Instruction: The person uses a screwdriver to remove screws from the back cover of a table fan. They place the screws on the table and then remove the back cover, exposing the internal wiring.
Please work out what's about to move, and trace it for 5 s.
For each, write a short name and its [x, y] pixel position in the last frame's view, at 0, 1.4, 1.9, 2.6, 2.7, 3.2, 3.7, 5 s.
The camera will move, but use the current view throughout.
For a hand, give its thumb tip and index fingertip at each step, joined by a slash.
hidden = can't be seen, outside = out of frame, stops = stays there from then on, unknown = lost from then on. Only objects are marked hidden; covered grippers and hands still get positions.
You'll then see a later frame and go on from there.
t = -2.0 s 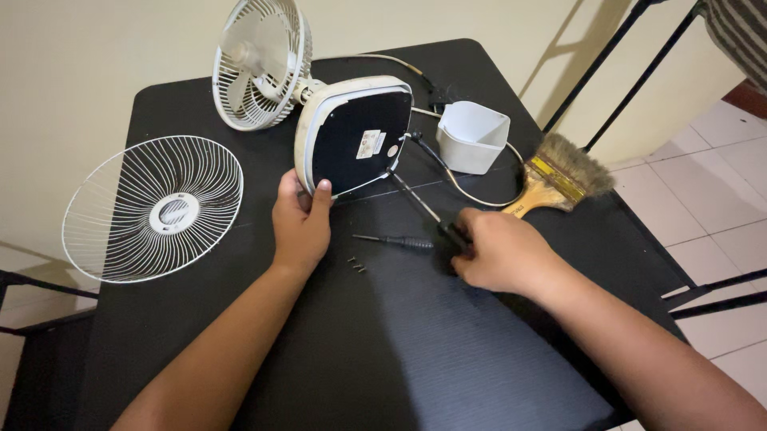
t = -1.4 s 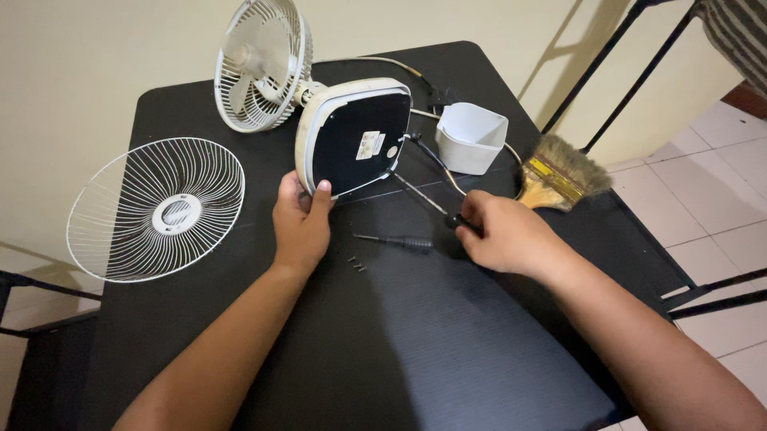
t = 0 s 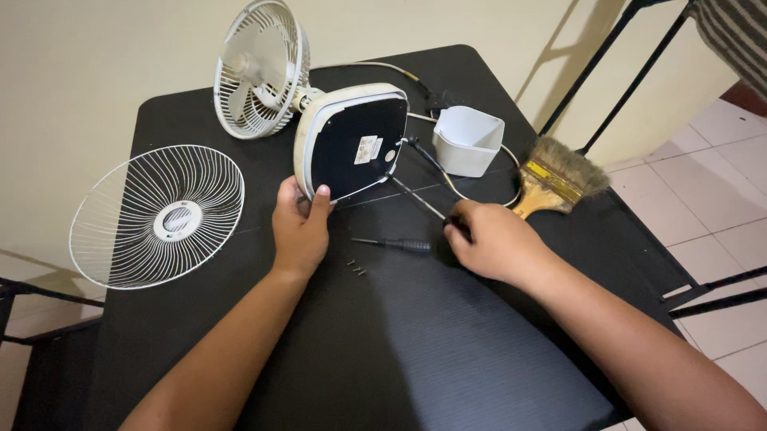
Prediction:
red and black screwdriver: [449, 221] [450, 226] [445, 225] [446, 225] [448, 223] [446, 221] [448, 226] [433, 245]
left hand: [324, 188]/[315, 176] [323, 187]/[315, 176] [323, 186]/[315, 175] [325, 186]/[317, 175] [324, 187]/[316, 176] [323, 186]/[315, 174] [324, 186]/[314, 174] [339, 200]/[309, 168]
right hand: [450, 232]/[455, 223] [450, 245]/[447, 211] [451, 241]/[442, 219] [456, 243]/[440, 215] [457, 241]/[441, 208] [455, 238]/[437, 209] [448, 241]/[437, 209] [437, 226]/[429, 218]

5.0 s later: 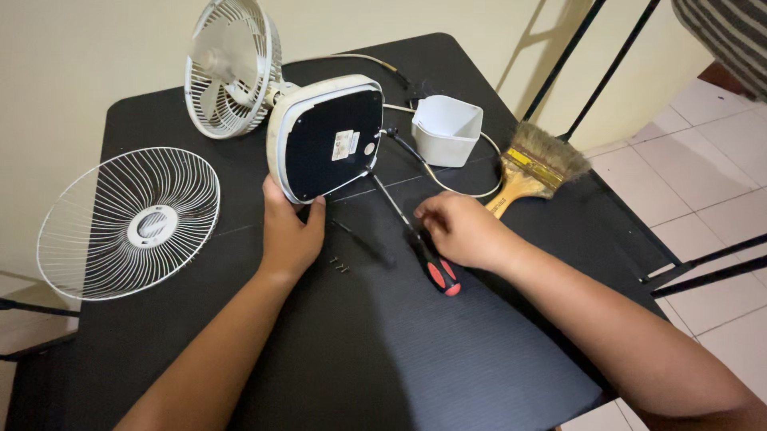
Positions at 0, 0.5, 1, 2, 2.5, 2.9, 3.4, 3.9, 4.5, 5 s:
red and black screwdriver: [417, 238] [416, 233] [434, 214] [437, 210] [440, 208] stops
left hand: [319, 197]/[285, 164] [320, 195]/[287, 164] [322, 197]/[292, 167] [320, 196]/[290, 163] [321, 197]/[292, 166] [322, 196]/[292, 167] [321, 197]/[293, 168] [321, 197]/[291, 168] [325, 201]/[272, 159] [332, 212]/[321, 162]
right hand: [420, 218]/[412, 211] [424, 264]/[440, 249] [440, 236]/[451, 211] [443, 218]/[451, 206] [444, 223]/[455, 204] [448, 222]/[458, 206] [446, 223]/[459, 205] [449, 220]/[454, 213] [450, 218]/[452, 203] [452, 221]/[447, 197]

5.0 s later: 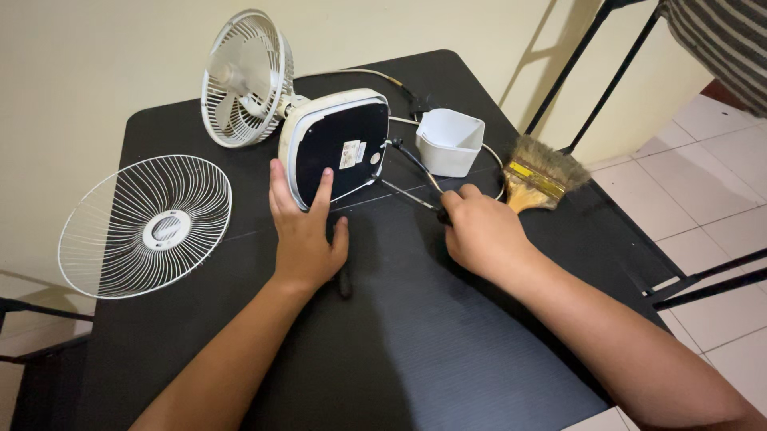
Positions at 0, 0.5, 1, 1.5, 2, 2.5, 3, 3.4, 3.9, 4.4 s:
red and black screwdriver: [442, 213] [444, 213] [442, 220] [433, 227] [423, 234] [389, 225] [377, 225] [377, 230] [379, 230] [382, 222]
small dark screw: hidden hidden [372, 186] [336, 216] [328, 235] [316, 245] [315, 248] [316, 258] [319, 258] [322, 267]
left hand: [340, 220]/[330, 172] [340, 220]/[328, 172] [341, 220]/[327, 174] [309, 214]/[314, 205] [296, 213]/[299, 204] [313, 256]/[304, 239] [315, 260]/[314, 252] [318, 267]/[316, 259] [320, 275]/[319, 267] [333, 288]/[327, 260]
right hand: [455, 229]/[450, 206] [450, 224]/[458, 211] [451, 233]/[458, 217] [446, 237]/[446, 212] [437, 239]/[433, 216] [423, 242]/[420, 223] [415, 246]/[414, 230] [415, 251]/[410, 232] [416, 248]/[413, 229] [416, 246]/[416, 225]

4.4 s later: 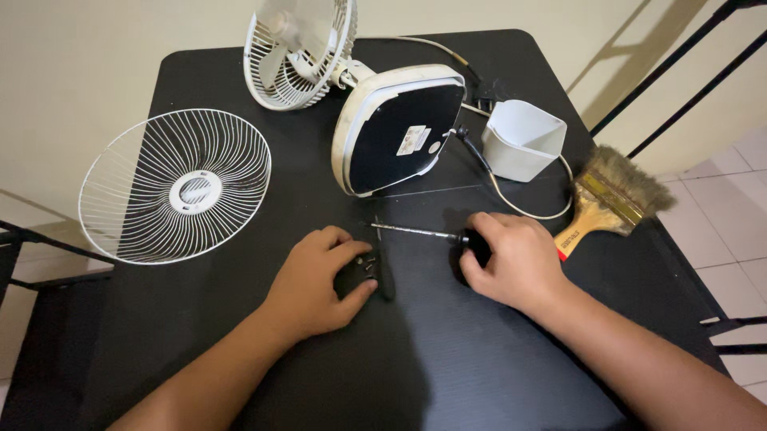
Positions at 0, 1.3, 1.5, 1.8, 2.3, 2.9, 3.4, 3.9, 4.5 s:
red and black screwdriver: [465, 238] [434, 234] [412, 220] stops
small black screwdriver: [385, 266] [385, 266] [385, 266] [392, 269] [403, 281] [398, 233] [390, 255] stops
round white wire fan grille: [194, 192] [194, 192] [194, 192] [194, 192] [194, 192] [194, 192] [195, 194] [236, 211] [280, 259]
left hand: [370, 285]/[366, 253] [360, 276]/[367, 266] [355, 277]/[363, 264] [364, 278]/[358, 256] [363, 273]/[365, 265] [378, 288]/[382, 278] [276, 222]/[248, 182] [301, 250]/[298, 242] [357, 315]/[353, 296]
right hand: [467, 252]/[471, 229] [438, 258]/[445, 230] [385, 272]/[390, 225] [387, 309]/[383, 259] [396, 304]/[393, 261] [396, 292]/[388, 270] [402, 300]/[362, 280] [407, 307]/[378, 289] [417, 311]/[397, 298]

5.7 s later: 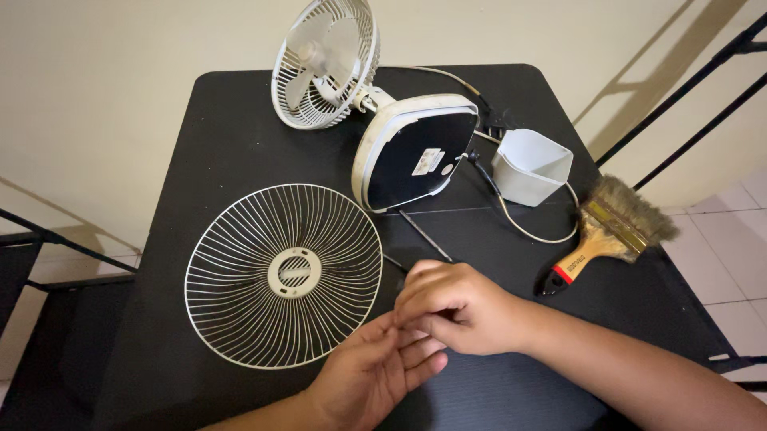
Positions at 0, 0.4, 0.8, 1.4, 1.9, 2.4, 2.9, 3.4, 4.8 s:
round white wire fan grille: [294, 272] [294, 272] [294, 272] [294, 272] [294, 272] [294, 272] [294, 272] [302, 272] [315, 278]
left hand: [395, 316]/[432, 312] [391, 316]/[423, 315] [400, 324]/[420, 329] [281, 278]/[291, 262] [296, 280]/[301, 272] [302, 269]/[301, 264] [285, 245]/[269, 235] [260, 246]/[237, 208] [316, 314]/[309, 264]
right hand: [414, 323]/[403, 324] [421, 318]/[406, 319] [421, 326]/[413, 317] [397, 358]/[390, 354] [398, 356]/[386, 352] [396, 356]/[387, 352] [398, 357]/[386, 351] [400, 350]/[389, 343] [326, 283]/[317, 279]

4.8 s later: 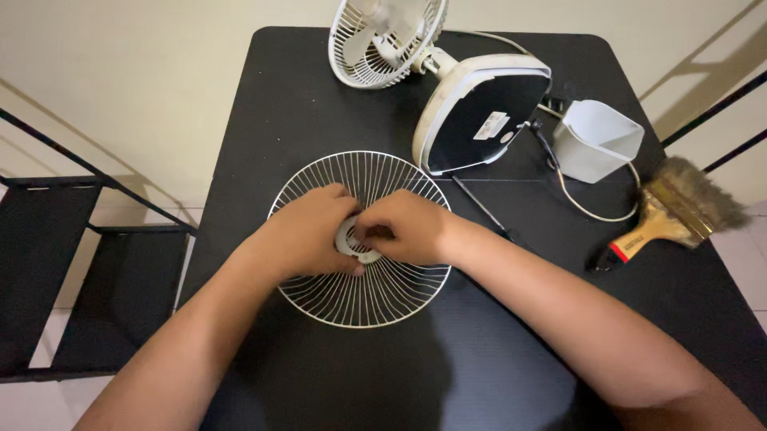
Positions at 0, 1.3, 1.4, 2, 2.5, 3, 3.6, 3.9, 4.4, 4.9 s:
round white wire fan grille: [360, 239] [360, 239] [360, 239] [340, 218] [306, 199] [302, 188] [306, 172] stops
left hand: [358, 276]/[352, 226] [358, 275]/[352, 222] [359, 275]/[358, 215] [334, 253]/[334, 207] [321, 223]/[310, 202] [374, 236]/[353, 197] [354, 216]/[367, 191] [414, 258]/[430, 235] [436, 229]/[423, 165] [448, 150]/[425, 114]
right hand: [370, 246]/[360, 241] [369, 232]/[359, 228] [376, 219]/[359, 215] [420, 250]/[392, 202] [374, 233]/[370, 198] [415, 211]/[422, 192] [447, 211]/[450, 197] [453, 207]/[454, 198] [491, 143]/[492, 140] [522, 146]/[555, 102]

